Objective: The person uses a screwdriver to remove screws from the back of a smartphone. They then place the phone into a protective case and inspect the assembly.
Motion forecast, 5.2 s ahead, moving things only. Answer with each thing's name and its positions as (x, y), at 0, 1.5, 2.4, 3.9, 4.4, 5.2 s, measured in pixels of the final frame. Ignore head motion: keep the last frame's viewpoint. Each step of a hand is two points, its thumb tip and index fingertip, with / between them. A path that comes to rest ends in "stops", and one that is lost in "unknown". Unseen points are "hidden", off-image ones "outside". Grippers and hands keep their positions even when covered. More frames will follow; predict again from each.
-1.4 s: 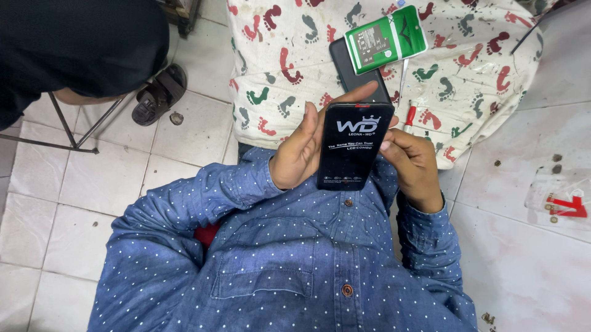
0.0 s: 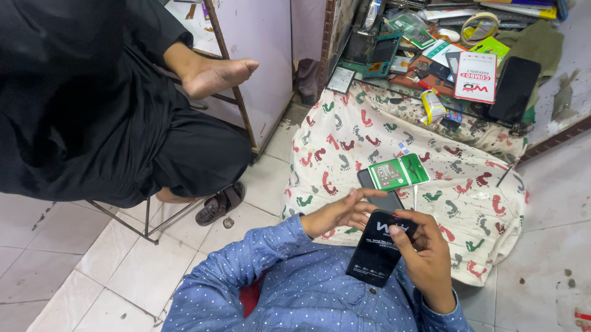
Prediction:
phone assembly with black WD-labelled screen: (380, 247) (369, 267) (373, 245) (376, 243) stops
left hand: (353, 189)/(385, 195) (346, 198)/(397, 225) (353, 201)/(397, 219) (232, 59)/(227, 41) unknown
right hand: (394, 232)/(400, 214) outside (401, 281)/(402, 266) (396, 234)/(402, 213) stops

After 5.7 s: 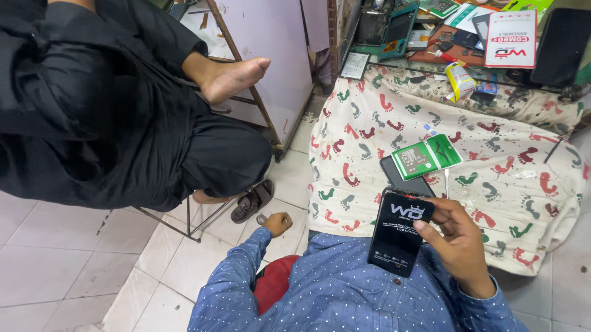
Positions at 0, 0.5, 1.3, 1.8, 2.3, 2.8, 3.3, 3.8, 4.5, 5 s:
left hand: (298, 217)/(295, 217) (307, 226)/(303, 223) (296, 234)/(290, 233) (299, 233)/(295, 230) (297, 229)/(295, 227) (298, 235)/(294, 232) (298, 191)/(302, 188) (295, 169)/(298, 164) (250, 24)/(243, 9) outside

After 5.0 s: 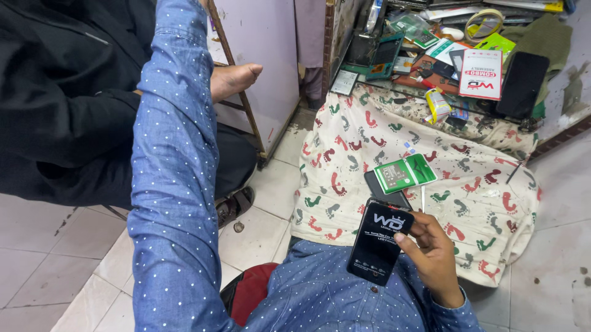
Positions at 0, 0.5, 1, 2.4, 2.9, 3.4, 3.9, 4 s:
blue smartphone with cracked screen: hidden hidden (194, 15) (305, 141) (266, 168) (267, 164) (294, 144) (294, 145)

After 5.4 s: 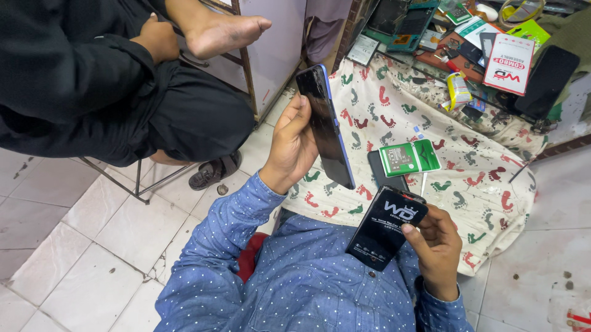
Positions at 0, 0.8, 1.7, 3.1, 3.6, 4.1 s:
blue smartphone with cracked screen: (326, 126) (345, 155) (341, 164) hidden hidden hidden
left hand: (303, 101)/(318, 90) (324, 159)/(317, 146) (339, 151)/(325, 128) unknown

